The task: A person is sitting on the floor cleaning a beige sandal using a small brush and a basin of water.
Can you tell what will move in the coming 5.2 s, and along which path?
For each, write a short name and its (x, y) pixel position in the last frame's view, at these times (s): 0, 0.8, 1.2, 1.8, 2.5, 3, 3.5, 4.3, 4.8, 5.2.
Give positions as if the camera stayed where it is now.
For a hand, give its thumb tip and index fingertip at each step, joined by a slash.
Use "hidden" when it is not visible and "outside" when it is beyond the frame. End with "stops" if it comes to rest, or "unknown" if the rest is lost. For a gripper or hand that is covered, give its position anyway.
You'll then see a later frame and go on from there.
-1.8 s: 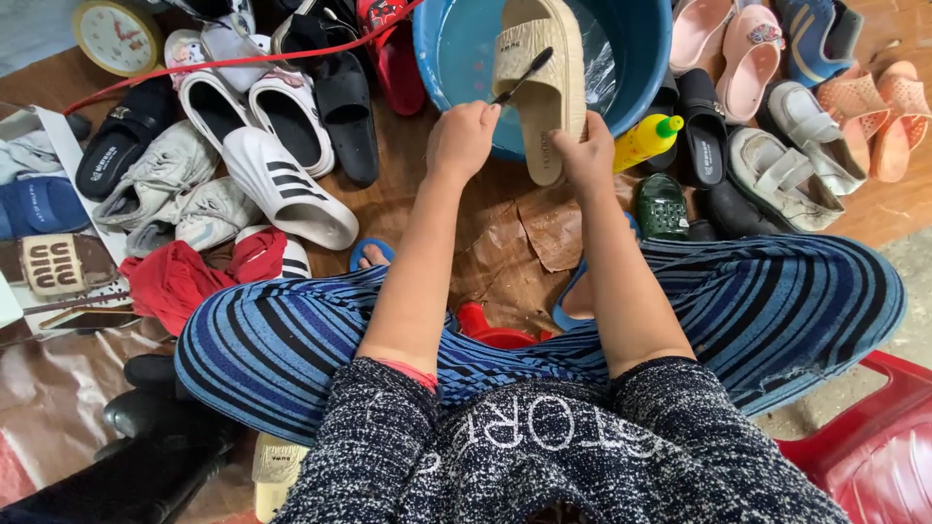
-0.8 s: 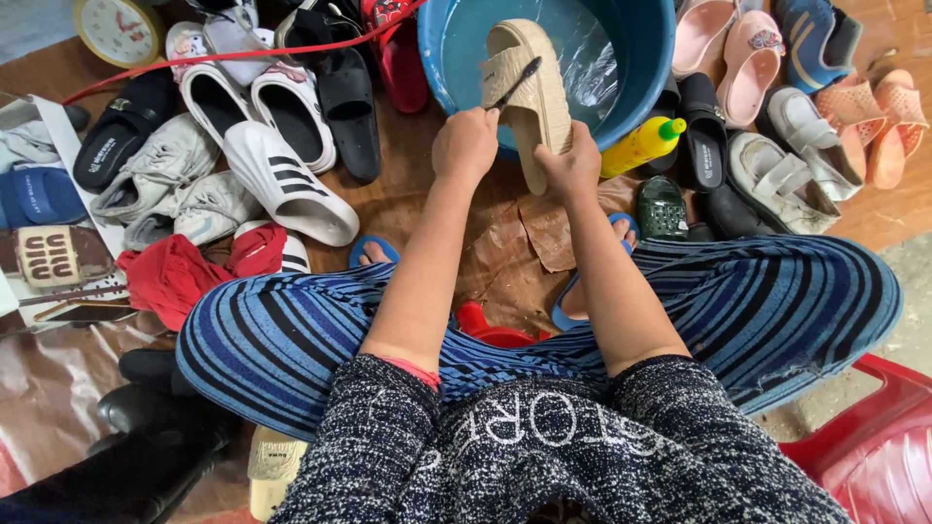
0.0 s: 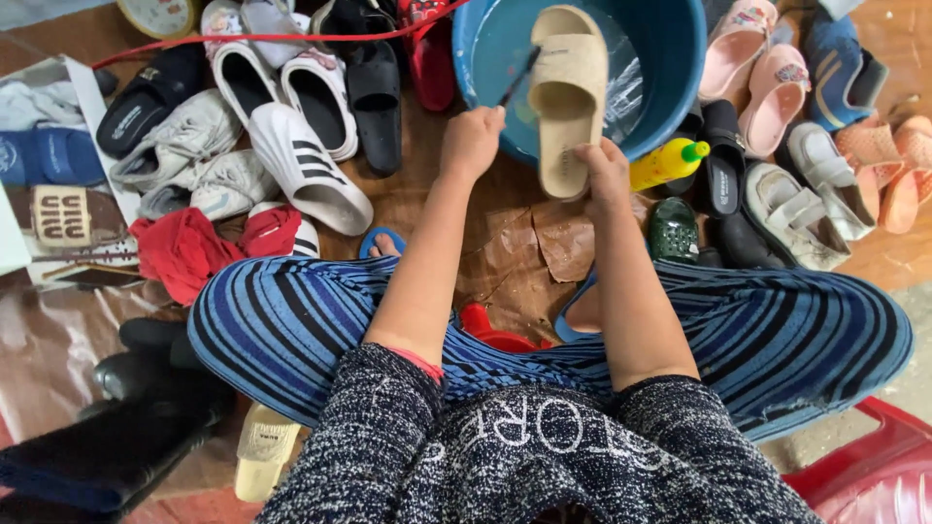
beige slide sandal: (568, 99) (579, 97) (572, 100) (566, 115) (556, 119) stops
black toothbrush: (518, 80) (540, 87) (526, 75) (525, 126) (515, 96) (519, 111) (527, 112) (536, 93) (536, 106) (518, 96)
left hand: (502, 111)/(500, 126) (519, 117)/(520, 133) (506, 110)/(508, 127) (513, 134)/(505, 151) (498, 117)/(491, 134) (500, 127)/(492, 146) (507, 126)/(498, 147) (500, 110)/(504, 121) (509, 109)/(500, 128) (492, 105)/(484, 133)
right hand: (580, 146)/(586, 136) (608, 136)/(584, 133) (589, 139)/(583, 148) (574, 159)/(603, 132) (566, 170)/(592, 138) (560, 173)/(595, 135) (559, 171)/(592, 136) (568, 184)/(592, 139) (563, 189)/(591, 143) (561, 188)/(592, 141)

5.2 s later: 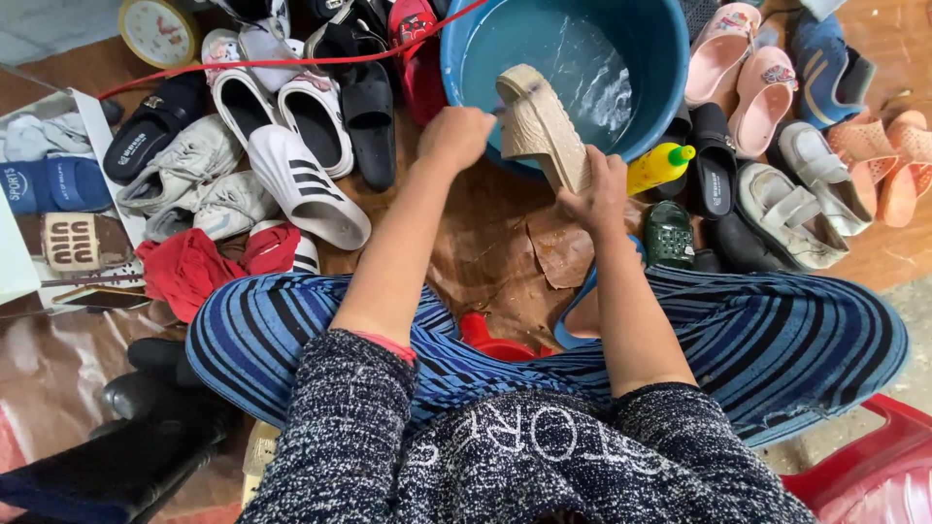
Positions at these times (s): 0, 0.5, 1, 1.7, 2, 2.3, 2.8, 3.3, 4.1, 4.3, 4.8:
beige slide sandal: (543, 128) (543, 126) (528, 120) (580, 134) (564, 126) (567, 122) (567, 123) (564, 119) (561, 122) (565, 131) (571, 139)
black toothbrush: (510, 103) (537, 139) (532, 136) (568, 128) (546, 134) (547, 125) (545, 123) (568, 153) (578, 150) (553, 135) (562, 151)
left hand: (485, 113)/(478, 141) (486, 151)/(487, 160) (503, 147)/(497, 146) (529, 153)/(529, 158) (530, 138)/(520, 152) (524, 133)/(511, 154) (522, 136)/(508, 152) (557, 156)/(535, 168) (542, 165)/(539, 172) (526, 156)/(524, 166) (546, 163)/(541, 168)
right hand: (557, 193)/(585, 145) (558, 189)/(581, 145) (545, 170)/(569, 132) (586, 192)/(615, 161) (576, 189)/(606, 149) (566, 168)/(621, 128) (576, 176)/(641, 127) (573, 174)/(649, 129) (569, 181)/(645, 130) (576, 190)/(614, 159) (589, 185)/(654, 138)

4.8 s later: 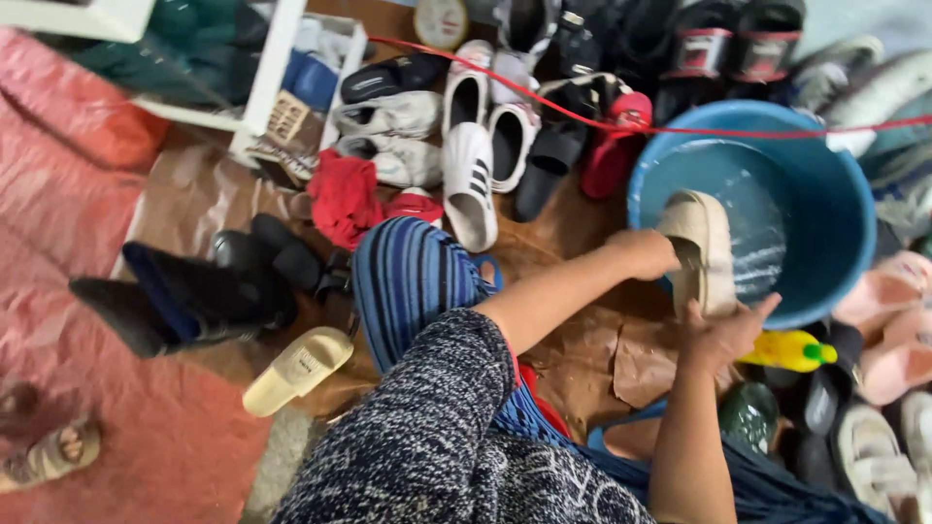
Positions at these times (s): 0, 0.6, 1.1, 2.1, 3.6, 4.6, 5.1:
beige slide sandal: (700, 258) (701, 257) (699, 255) (698, 252) (693, 253) (703, 240) (707, 233)
black toothbrush: (687, 262) (684, 243) (685, 230) (705, 266) (686, 249) (695, 273) (681, 202)
left hand: (667, 264)/(658, 265) (669, 251)/(659, 254) (661, 235)/(647, 241) (682, 264)/(666, 260) (650, 252)/(641, 259) (666, 264)/(642, 270) (694, 230)/(688, 238)
right hand: (692, 304)/(780, 300) (691, 304)/(773, 299) (688, 307)/(764, 294) (683, 306)/(731, 299) (669, 315)/(730, 298) (678, 291)/(774, 299) (673, 284)/(763, 287)

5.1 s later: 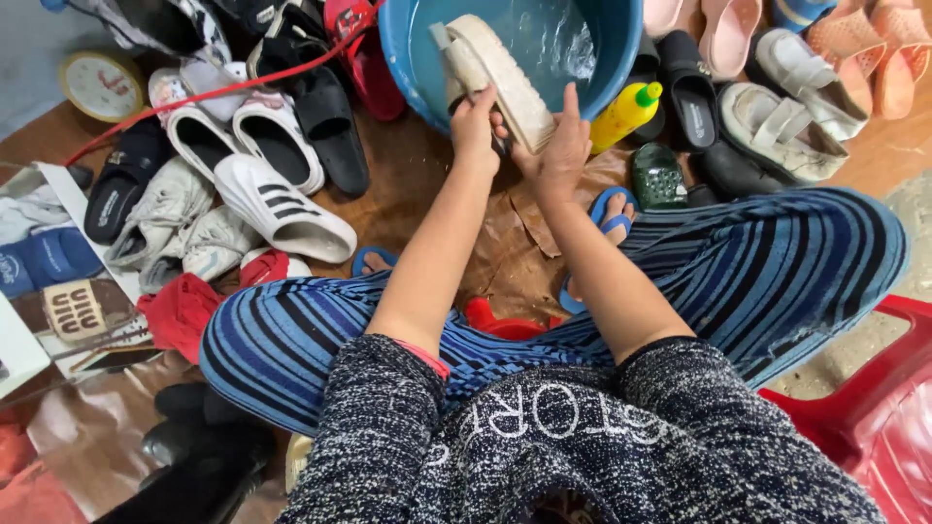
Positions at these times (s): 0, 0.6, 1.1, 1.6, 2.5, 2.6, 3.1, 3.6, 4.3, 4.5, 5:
beige slide sandal: (498, 82) (474, 93) (477, 93) (503, 101) (529, 104) (533, 90) (540, 54) (531, 51) stops
black toothbrush: (457, 73) (407, 66) (411, 61) (444, 51) (459, 34) (445, 26) (478, 76) (505, 83) (503, 82) (465, 75) (457, 75)
left hand: (488, 87)/(492, 96) (445, 73)/(451, 96) (452, 74)/(455, 95) (479, 82)/(481, 95) (480, 53)/(471, 74) (460, 55)/(440, 43) (470, 124)/(464, 109) (495, 130)/(487, 118) (491, 126)/(478, 104) (464, 126)/(449, 109) (461, 123)/(452, 111)
right hand: (514, 147)/(573, 89) (548, 119)/(548, 94) (531, 129)/(525, 100) (574, 56)/(516, 45) (566, 107)/(537, 68) (560, 99)/(536, 53) (550, 68)/(553, 20) (549, 71)/(550, 21) (552, 75)/(552, 24) (554, 74)/(553, 16) (547, 79)/(552, 24)

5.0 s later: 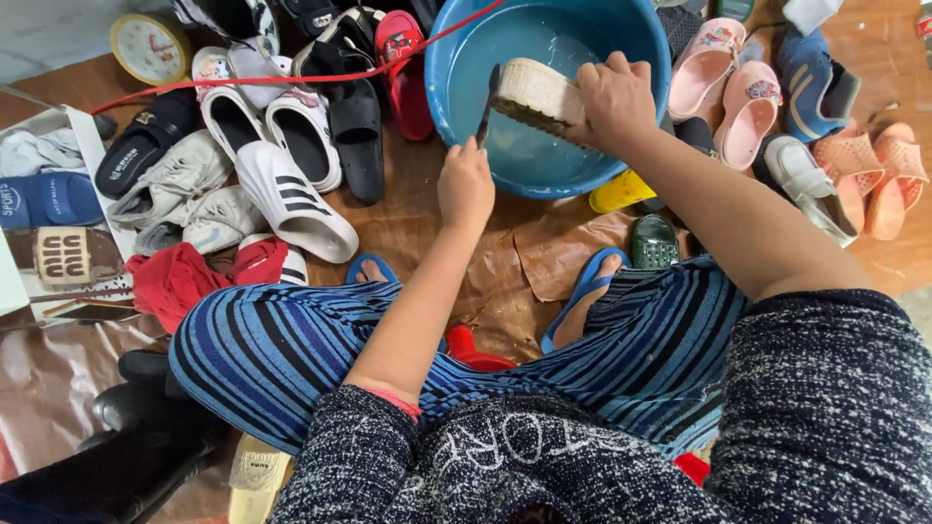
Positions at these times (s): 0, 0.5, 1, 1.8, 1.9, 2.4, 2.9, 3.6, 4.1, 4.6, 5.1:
beige slide sandal: (556, 96) (553, 96) (565, 91) (570, 107) (570, 112) (535, 148) (515, 163) (520, 188) (522, 176) (510, 157) (517, 151)
black toothbrush: (486, 108) (480, 108) (507, 107) (501, 117) (523, 133) (482, 136) (456, 142) (462, 117) (514, 75) (539, 170) (543, 159)
left hand: (482, 153)/(474, 140) (476, 155)/(474, 145) (492, 155)/(488, 137) (489, 162)/(485, 147) (507, 174)/(506, 170) (492, 176)/(491, 165) (484, 161)/(478, 162) (489, 147)/(493, 146) (486, 153)/(492, 141) (496, 151)/(459, 140) (557, 226)/(504, 188)
right hand: (569, 129)/(584, 81) (566, 128)/(573, 79) (577, 123)/(582, 72) (578, 123)/(580, 81) (580, 125)/(577, 93) (530, 171)/(512, 169) (516, 194)/(503, 196) (471, 134)/(485, 127) (510, 92)/(513, 86) (559, 181)/(557, 174) (561, 175)/(560, 169)

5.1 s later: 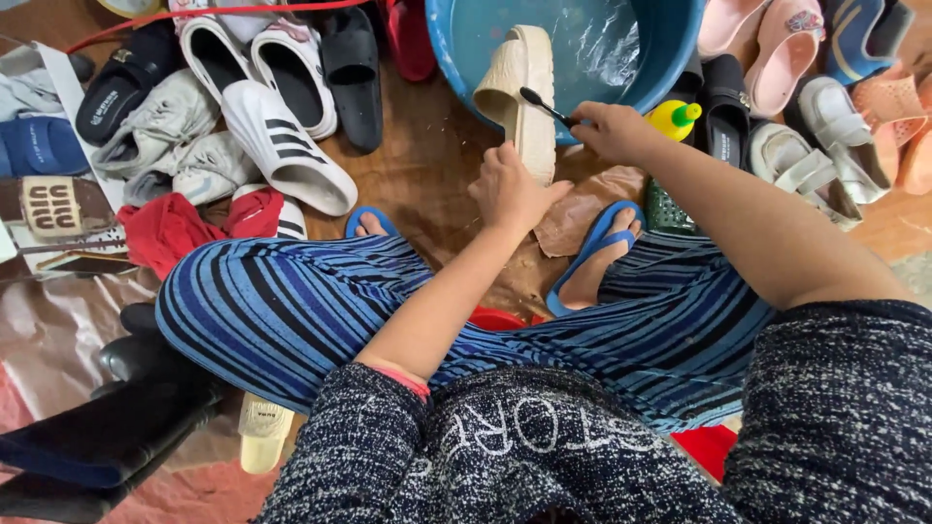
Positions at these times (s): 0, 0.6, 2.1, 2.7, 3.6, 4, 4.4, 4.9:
beige slide sandal: (526, 105) (514, 83) (534, 90) (525, 93) (518, 78) (520, 79) stops
black toothbrush: (553, 114) (522, 131) (532, 118) (571, 76) (560, 104) (561, 69) (582, 48) (581, 39)
left hand: (567, 188)/(511, 146) (501, 164)/(476, 124) (497, 169)/(486, 136) (499, 167)/(478, 134) (493, 167)/(469, 131) (493, 167)/(467, 140) stops
right hand: (573, 131)/(572, 125) (549, 141)/(546, 133) (566, 114)/(564, 105) (602, 84)/(606, 72) (572, 109)/(572, 98) (587, 87)/(582, 81) (604, 67)/(600, 60) (604, 66)/(600, 54)

